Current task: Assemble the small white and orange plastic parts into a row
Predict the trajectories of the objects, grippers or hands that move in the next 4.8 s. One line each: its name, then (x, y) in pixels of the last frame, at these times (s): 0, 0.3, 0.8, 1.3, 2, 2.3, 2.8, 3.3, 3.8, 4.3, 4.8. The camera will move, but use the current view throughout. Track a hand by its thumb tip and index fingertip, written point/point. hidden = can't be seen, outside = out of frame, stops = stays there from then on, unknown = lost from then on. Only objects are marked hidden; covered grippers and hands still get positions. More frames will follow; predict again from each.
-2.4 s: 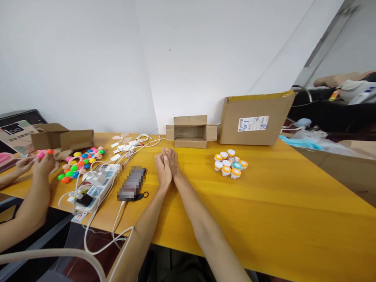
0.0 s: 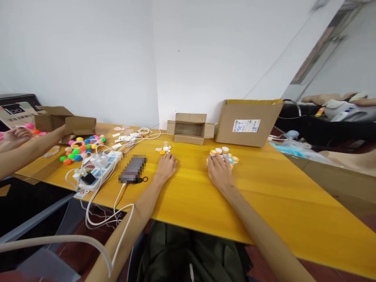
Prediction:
small clear plastic cup: (203, 165) (200, 167) (197, 168) (189, 167) (192, 163) (192, 164) (193, 164) (193, 166) (193, 165) (191, 160) (195, 162)
round white plastic piece: hidden hidden (198, 164) (189, 163) (190, 161) (190, 162) (191, 163) (190, 163) (192, 163) (188, 159) (191, 161)
left hand: (175, 162)/(175, 162) (176, 162)/(177, 162) (193, 167)/(195, 163) (190, 167)/(193, 164) (192, 159)/(192, 162) (193, 161)/(193, 163) (194, 162)/(195, 163) (193, 162)/(192, 164) (193, 161)/(190, 164) (191, 156)/(189, 161) (191, 155)/(190, 162)
right hand: (208, 163)/(203, 158) (199, 167)/(196, 164) (195, 170)/(194, 162) (188, 169)/(188, 158) (190, 165)/(189, 162) (191, 166)/(190, 164) (191, 168)/(191, 165) (192, 169)/(190, 166) (191, 168)/(190, 166) (189, 163)/(186, 163) (188, 165)/(188, 161)

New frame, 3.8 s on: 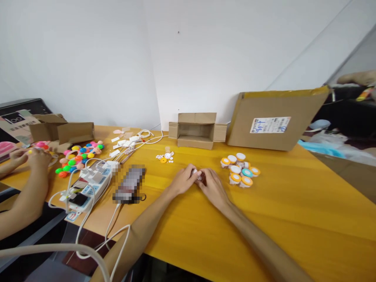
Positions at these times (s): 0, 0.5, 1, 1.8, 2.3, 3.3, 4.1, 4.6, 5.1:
small clear plastic cup: (200, 176) (197, 173) (203, 176) (199, 175) (202, 177) (204, 174) (196, 157) stops
round white plastic piece: (198, 173) (193, 169) (197, 173) (193, 171) (196, 174) (183, 161) (186, 163) (187, 166) (188, 169)
orange plastic ring: hidden hidden hidden hidden hidden (181, 163) (185, 167) (185, 168) (187, 171)
left hand: (199, 172)/(196, 175) (197, 167)/(194, 171) (197, 167)/(195, 173) (198, 168)/(194, 175) (197, 167)/(192, 176) (180, 155)/(181, 163) (191, 168)/(183, 164) (190, 170)/(187, 167) (190, 174)/(190, 173)
right hand: (198, 179)/(195, 176) (194, 174)/(191, 173) (193, 177)/(193, 171) (193, 174)/(195, 176) (196, 177)/(195, 177) (197, 175)/(197, 173) (191, 158)/(193, 156) (193, 165)/(195, 159) (195, 167)/(199, 159)

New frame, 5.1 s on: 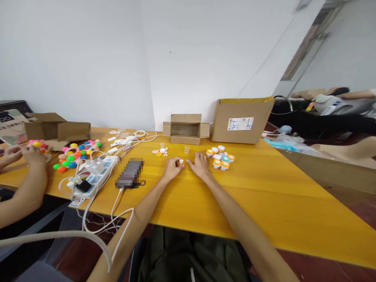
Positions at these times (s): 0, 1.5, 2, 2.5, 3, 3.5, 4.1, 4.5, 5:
orange plastic ring: (180, 164) (183, 167) (183, 167) (184, 165) (186, 165) (185, 165) (185, 166) (186, 166) (175, 170)
left hand: (182, 166)/(182, 165) (183, 167)/(182, 168) (182, 166)/(182, 169) (181, 163)/(182, 164) (184, 164)/(184, 166) (183, 164)/(185, 166) (183, 164)/(184, 166) (182, 163)/(183, 165) (179, 157)/(177, 156)
right hand: (186, 161)/(190, 155) (184, 152)/(184, 151) (184, 152)/(183, 151) (179, 168)/(178, 163) (180, 168)/(180, 166) (180, 168)/(180, 167) (180, 168)/(180, 167) (180, 168)/(180, 166) (172, 175)/(173, 171)

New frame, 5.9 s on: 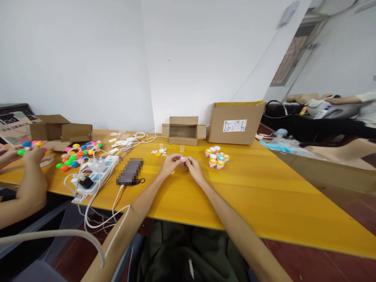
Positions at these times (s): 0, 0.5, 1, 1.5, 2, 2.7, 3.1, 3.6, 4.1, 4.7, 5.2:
left hand: (185, 160)/(184, 158) (185, 161)/(185, 159) (185, 161)/(185, 159) (182, 162)/(184, 160) (180, 163)/(180, 165) (182, 160)/(182, 159) (183, 161)/(182, 159) (185, 161)/(185, 159) (185, 161)/(186, 158) (182, 160)/(183, 157) (178, 162)/(178, 162)
right hand: (182, 157)/(181, 163) (184, 156)/(183, 166) (185, 156)/(184, 166) (185, 155)/(184, 167) (182, 156)/(184, 166) (180, 162)/(178, 162) (181, 159)/(179, 163) (182, 157)/(181, 166) (182, 157)/(184, 167) (184, 156)/(183, 166) (181, 165)/(180, 167)

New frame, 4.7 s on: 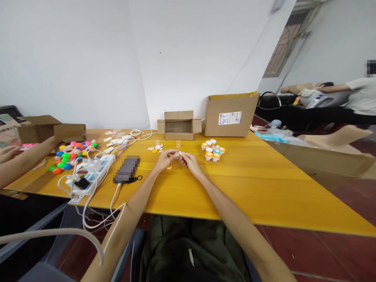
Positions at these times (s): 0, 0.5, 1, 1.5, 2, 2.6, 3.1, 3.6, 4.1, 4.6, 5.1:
orange plastic ring: (169, 167) (169, 167) (169, 167) (169, 167) (169, 167) (169, 167) (169, 167) (169, 166) (172, 159) (176, 155) (177, 156)
left hand: (179, 156)/(179, 153) (175, 158)/(175, 158) (174, 158)/(175, 158) (171, 151)/(170, 158) (170, 150)/(170, 158) (171, 151)/(171, 159) (169, 149)/(170, 157) (170, 148)/(170, 156) (171, 145)/(171, 153) (180, 156)/(176, 154) (180, 162)/(176, 156)
right hand: (180, 151)/(179, 161) (177, 161)/(177, 163) (178, 162)/(176, 158) (175, 164)/(169, 161) (174, 163)/(170, 161) (177, 162)/(171, 159) (168, 167)/(166, 165) (169, 168)/(168, 167) (171, 162)/(172, 164) (175, 156)/(177, 159) (174, 158)/(177, 161)

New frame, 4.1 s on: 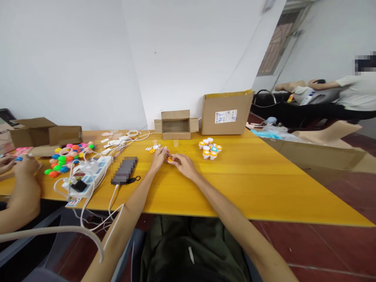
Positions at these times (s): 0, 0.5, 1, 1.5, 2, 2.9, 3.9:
orange plastic ring: (170, 159) (173, 154) (174, 155) (175, 157) (175, 156) (173, 157) (178, 160)
left hand: (168, 145)/(169, 153) (177, 156)/(174, 154) (178, 161)/(174, 155) (180, 162)/(175, 156) (178, 161)/(175, 155) (175, 159)/(172, 152) (179, 163)/(180, 158)
right hand: (169, 162)/(170, 164) (173, 156)/(175, 158) (172, 157)/(175, 160) (172, 159)/(174, 161) (174, 157)/(174, 158) (181, 156)/(179, 157) (178, 160)/(176, 161)

